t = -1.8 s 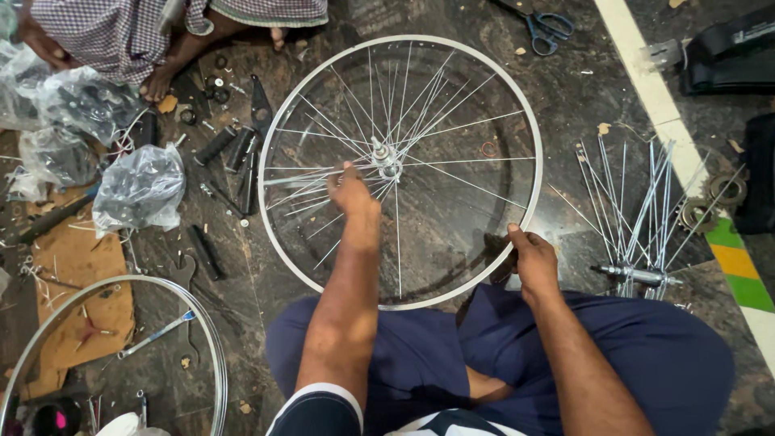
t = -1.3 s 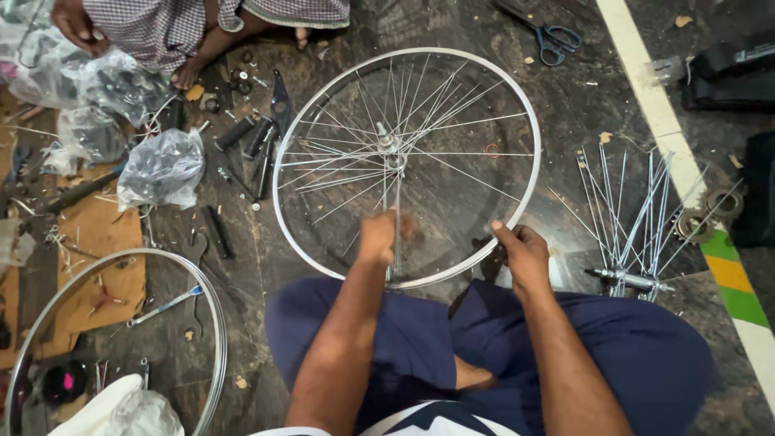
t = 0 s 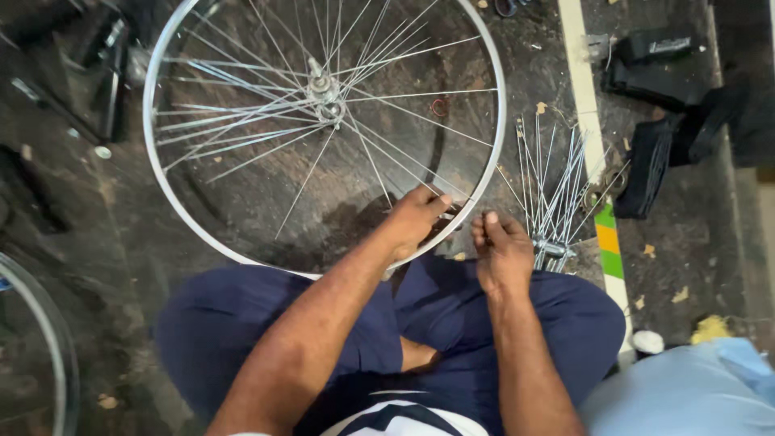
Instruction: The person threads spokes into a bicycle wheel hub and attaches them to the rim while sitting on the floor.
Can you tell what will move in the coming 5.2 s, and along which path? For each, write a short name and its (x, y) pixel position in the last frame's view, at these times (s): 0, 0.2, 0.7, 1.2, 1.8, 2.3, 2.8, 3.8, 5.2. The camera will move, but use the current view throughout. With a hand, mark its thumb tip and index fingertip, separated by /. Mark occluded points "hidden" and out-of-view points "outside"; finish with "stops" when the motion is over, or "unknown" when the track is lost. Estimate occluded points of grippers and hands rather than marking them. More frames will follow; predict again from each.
silver bicycle wheel with hub and spokes: (325, 109) (322, 104) (307, 106) (304, 113) (307, 114) (304, 108) (306, 108) (315, 105) (344, 102)
left hand: (449, 196)/(455, 201) (461, 193)/(460, 192) (446, 180)/(434, 169) (450, 184)/(450, 186) (452, 185)/(451, 193) (447, 183)/(453, 189) (450, 183)/(455, 189) (445, 193)/(442, 189) (439, 192)/(441, 190)
right hand: (489, 215)/(487, 215) (511, 201)/(507, 208) (480, 221)/(481, 229) (480, 211)/(480, 202) (474, 207)/(476, 198) (470, 208)/(469, 201) (472, 211)/(476, 201) (455, 202)/(462, 196) (445, 203)/(451, 198)

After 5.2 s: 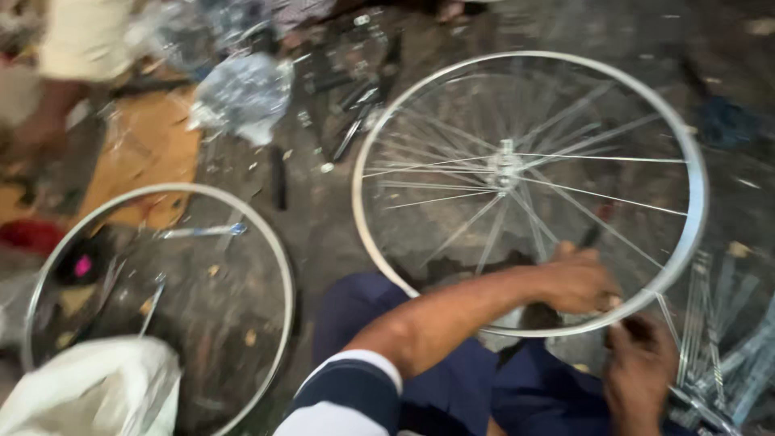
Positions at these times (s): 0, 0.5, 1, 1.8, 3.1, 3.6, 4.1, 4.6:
silver bicycle wheel with hub and spokes: (527, 191) (520, 164) (509, 172) (530, 204) (553, 217) (548, 212) (529, 213) (530, 212)
left hand: (609, 307)/(610, 305) (622, 286)/(632, 278) (609, 293)/(616, 284) (618, 313)/(609, 312) (434, 90)/(426, 87) (435, 87)/(432, 76) (471, 56)/(481, 43) (511, 50)/(518, 36)

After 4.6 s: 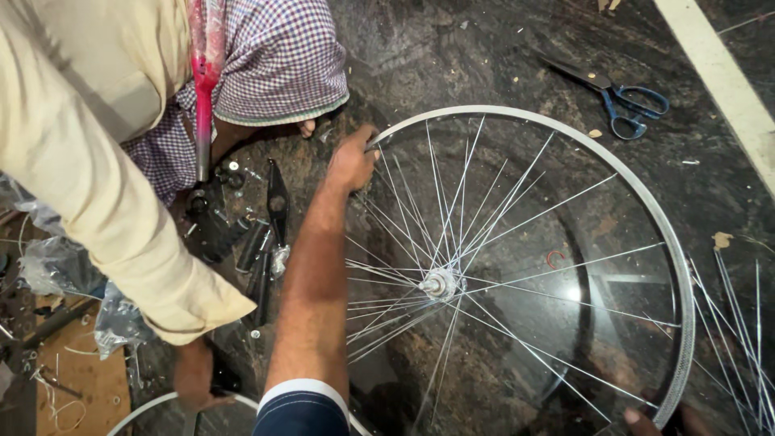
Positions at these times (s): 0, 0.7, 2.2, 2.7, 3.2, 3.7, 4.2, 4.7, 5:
silver bicycle wheel with hub and spokes: (499, 288) (488, 291) (482, 308) (475, 291) (503, 333) (525, 348) (533, 346) (508, 324) (471, 311)
left hand: (377, 152)/(376, 136) (383, 145)/(386, 122) (462, 121)/(469, 112) (622, 295)/(633, 276) (654, 415)/(648, 395) (645, 390)/(633, 378) (647, 387)/(638, 368) (598, 377)/(592, 369) (583, 421)/(583, 406)
right hand: (630, 403)/(655, 393) (624, 399)/(643, 384) (617, 401)/(637, 387) (675, 409)/(639, 400) outside/(643, 408) outside/(655, 413) outside/(665, 414) (639, 428)/(647, 402) (652, 413)/(640, 394)

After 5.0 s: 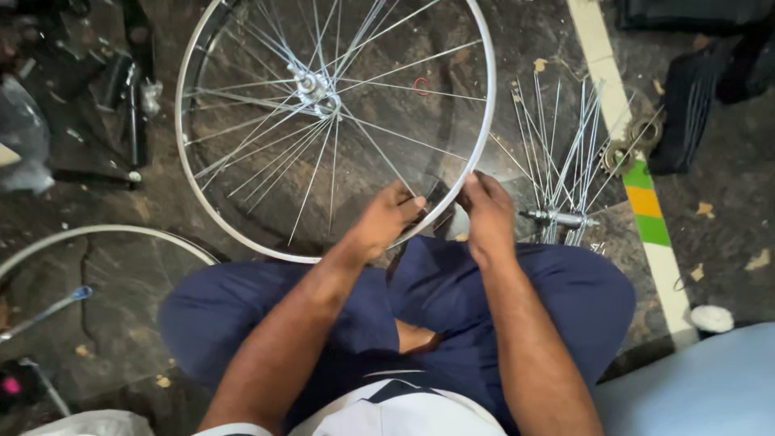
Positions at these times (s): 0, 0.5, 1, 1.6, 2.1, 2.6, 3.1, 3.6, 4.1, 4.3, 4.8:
silver bicycle wheel with hub and spokes: (335, 109) (302, 107) (306, 115) (308, 118) (303, 114) (302, 116) (313, 113) (310, 112) (319, 116) (313, 106) (313, 105)
left hand: (422, 200)/(424, 195) (428, 174)/(412, 167) (430, 171)/(417, 164) (432, 172)/(419, 167) (434, 175)/(420, 167) (439, 180)/(424, 166) (434, 177)/(418, 165) (447, 182)/(445, 161) (439, 183)/(445, 161) stops
right hand: (467, 181)/(462, 176) (471, 192)/(470, 188) (457, 192)/(460, 182) (454, 193)/(459, 187) (454, 196)/(458, 190) (457, 195)/(463, 188) (460, 192)/(462, 185) (453, 194)/(457, 185) (460, 195)/(460, 187) (464, 199)/(462, 189) (463, 189)/(459, 186)

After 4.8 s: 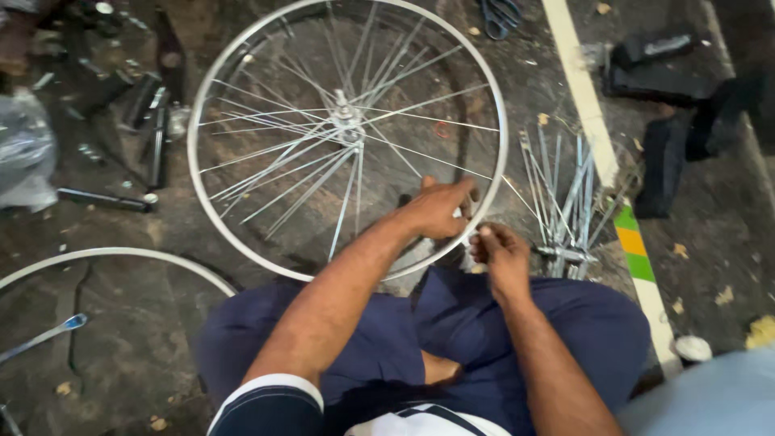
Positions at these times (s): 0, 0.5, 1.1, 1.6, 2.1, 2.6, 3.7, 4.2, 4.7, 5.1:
silver bicycle wheel with hub and spokes: (348, 138) (352, 141) (351, 142) (350, 146) (354, 153) (360, 152) (360, 140) stops
left hand: (463, 219)/(471, 200) (464, 223)/(471, 209) (462, 227)/(470, 208) (457, 218)/(465, 201) (314, 159)/(308, 156) (369, 188)/(346, 170) (410, 192)/(369, 170) (424, 188)/(401, 164) (343, 174)/(336, 166) (388, 152)/(391, 158)
right hand: (482, 231)/(477, 228) (476, 233)/(469, 231) (474, 234)/(467, 231) (469, 236)/(465, 231) (457, 241)/(454, 244) (457, 242)/(455, 244) (449, 247)/(449, 247) stops

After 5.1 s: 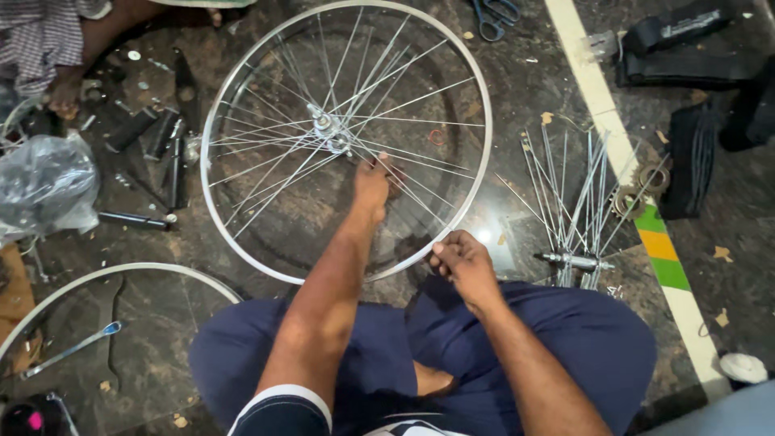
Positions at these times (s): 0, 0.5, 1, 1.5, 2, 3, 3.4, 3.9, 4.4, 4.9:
silver bicycle wheel with hub and spokes: (346, 143) (340, 141) (355, 141) (354, 149) (354, 150) (346, 161) (338, 159) (344, 165) (344, 165) (331, 159)
left hand: (383, 155)/(387, 160) (378, 156)/(383, 160) (391, 196)/(391, 195) (415, 158)/(413, 151) (401, 127)/(393, 127) (311, 154)/(315, 151) (299, 167)/(299, 164) (373, 224)/(376, 227) (350, 219)/(358, 220) (366, 220)/(366, 216)
right hand: (437, 245)/(438, 247) (453, 229)/(461, 214) (460, 226)/(456, 231) (460, 229)/(454, 235) (472, 225)/(464, 225) (442, 239)/(442, 232) (440, 235)/(438, 229) (445, 235)/(442, 226) (441, 239)/(440, 233) (432, 225)/(431, 221)

